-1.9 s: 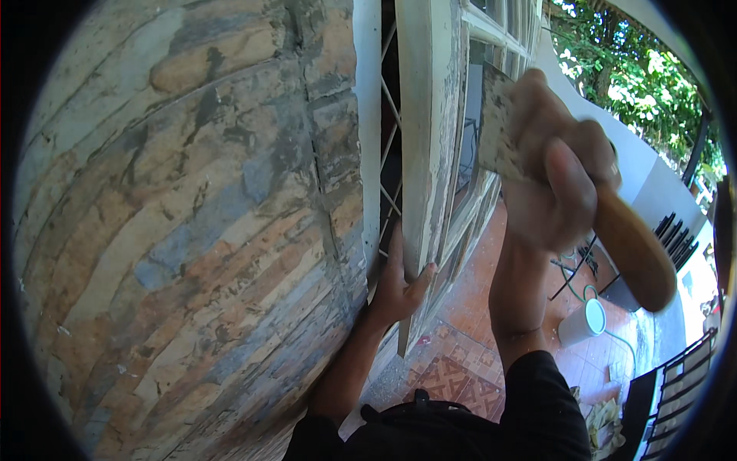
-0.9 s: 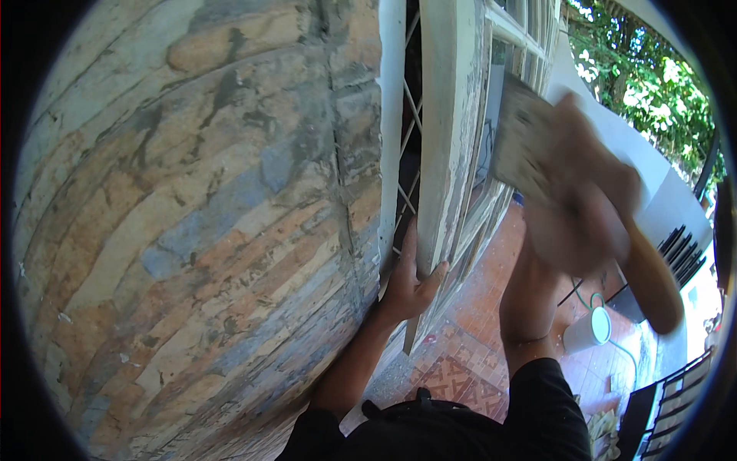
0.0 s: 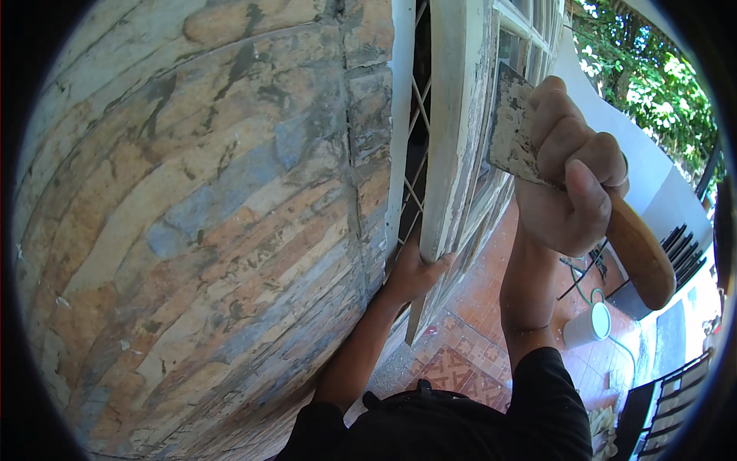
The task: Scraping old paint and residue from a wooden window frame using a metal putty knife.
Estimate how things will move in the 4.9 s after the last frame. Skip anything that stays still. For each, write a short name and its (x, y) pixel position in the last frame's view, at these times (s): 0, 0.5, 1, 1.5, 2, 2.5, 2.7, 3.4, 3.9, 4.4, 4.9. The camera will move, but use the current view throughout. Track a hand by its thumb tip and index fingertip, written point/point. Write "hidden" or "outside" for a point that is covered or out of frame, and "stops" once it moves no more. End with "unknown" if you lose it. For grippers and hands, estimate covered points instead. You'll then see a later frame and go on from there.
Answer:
wooden-handled metal putty knife: (578, 182) (562, 189) (537, 152) (566, 182) (584, 193) (574, 199) (590, 216) (566, 203) (545, 179) (540, 178) (550, 161)
left hand: (452, 257)/(445, 228) (452, 256)/(450, 237) (453, 259)/(452, 237) (452, 261)/(450, 237) (450, 264)/(448, 235) (448, 258)/(447, 240) (448, 261)/(446, 245) (444, 250)/(435, 223) (450, 256)/(439, 223) stops
right hand: (561, 167)/(558, 175) (555, 180)/(555, 192) (493, 95)/(505, 125) (531, 155)/(538, 171) (557, 167)/(561, 185) (544, 165)/(541, 179) (552, 178)/(551, 185) (508, 150)/(526, 171) (504, 176)/(535, 188) (511, 150)/(523, 176) (515, 126)/(525, 149)

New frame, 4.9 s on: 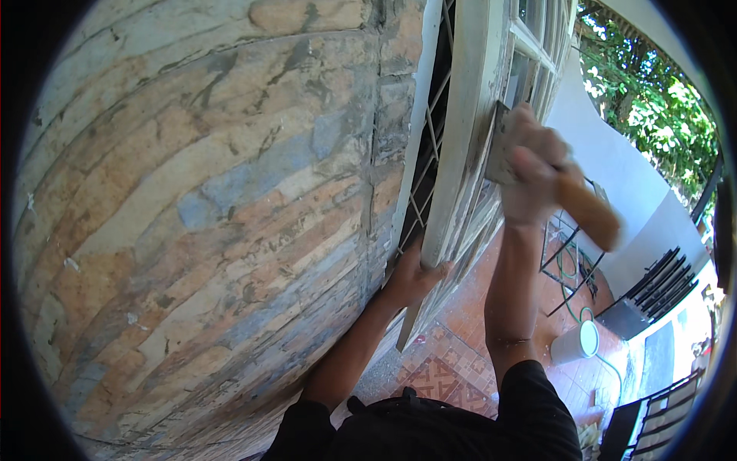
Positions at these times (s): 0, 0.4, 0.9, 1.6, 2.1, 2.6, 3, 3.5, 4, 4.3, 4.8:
wooden-handled metal putty knife: (549, 180) (552, 227) (530, 190) (530, 188) (562, 216) (550, 180) (551, 195) (542, 187) (555, 208) (526, 209) (525, 261)
right hand: (520, 147)/(527, 168) (536, 219)/(539, 227) (508, 163)/(512, 176) (506, 169)/(508, 179) (563, 204)/(561, 211) (552, 159)/(546, 173) (544, 169)/(528, 168) (525, 160)/(527, 174) (545, 182)/(547, 196) (490, 180)/(505, 196) (493, 267)/(514, 261)

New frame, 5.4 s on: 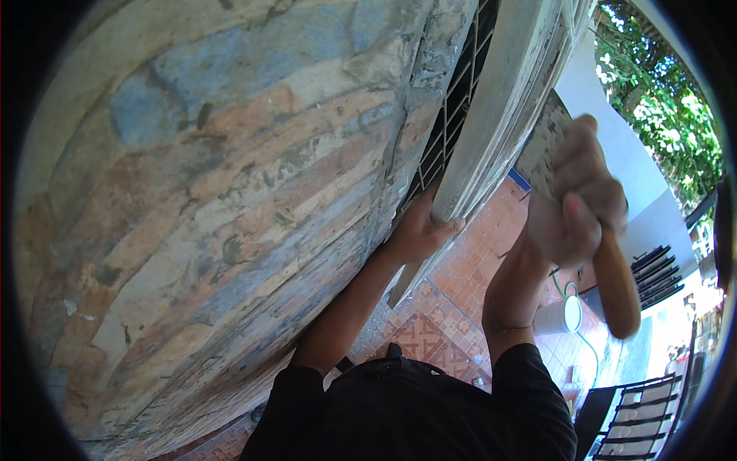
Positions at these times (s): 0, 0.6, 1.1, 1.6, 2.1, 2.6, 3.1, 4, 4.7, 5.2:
wooden-handled metal putty knife: (585, 207) (567, 180) (579, 177) (603, 227) (566, 154) (597, 219) (562, 153) (580, 218) (555, 174) (570, 221)
left hand: (463, 220)/(457, 175) (461, 221)/(455, 174) (461, 220)/(455, 172) (468, 219)/(463, 170) (460, 221)/(455, 171) (464, 220)/(460, 179) (460, 221)/(459, 184) (448, 223)/(446, 186) stops
right hand: (568, 203)/(570, 206) (537, 154)/(550, 171) (571, 161)/(575, 172) (599, 230)/(596, 229) (550, 147)/(555, 154) (582, 200)/(582, 208) (523, 112)/(542, 136) (539, 182)/(563, 202) (537, 146)/(547, 166) (545, 186)/(558, 201)

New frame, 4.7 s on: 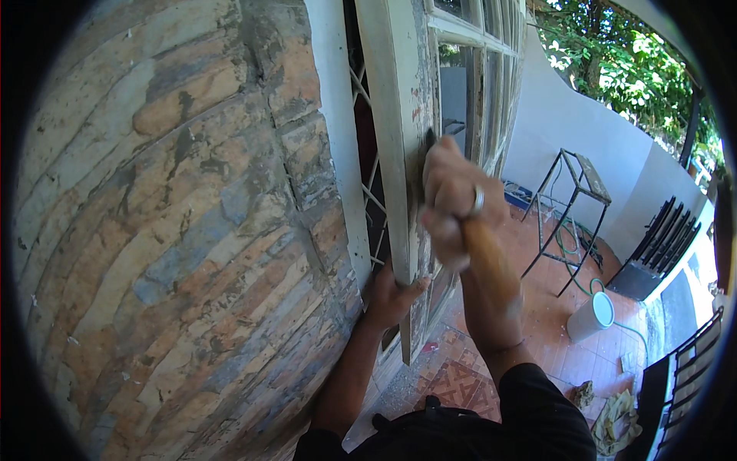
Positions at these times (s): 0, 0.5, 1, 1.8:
wooden-handled metal putty knife: (470, 221) (486, 263) (484, 207) (503, 256)
right hand: (439, 206)/(465, 215) (445, 244)/(473, 248) (445, 184)/(475, 200) (467, 269)/(494, 253)

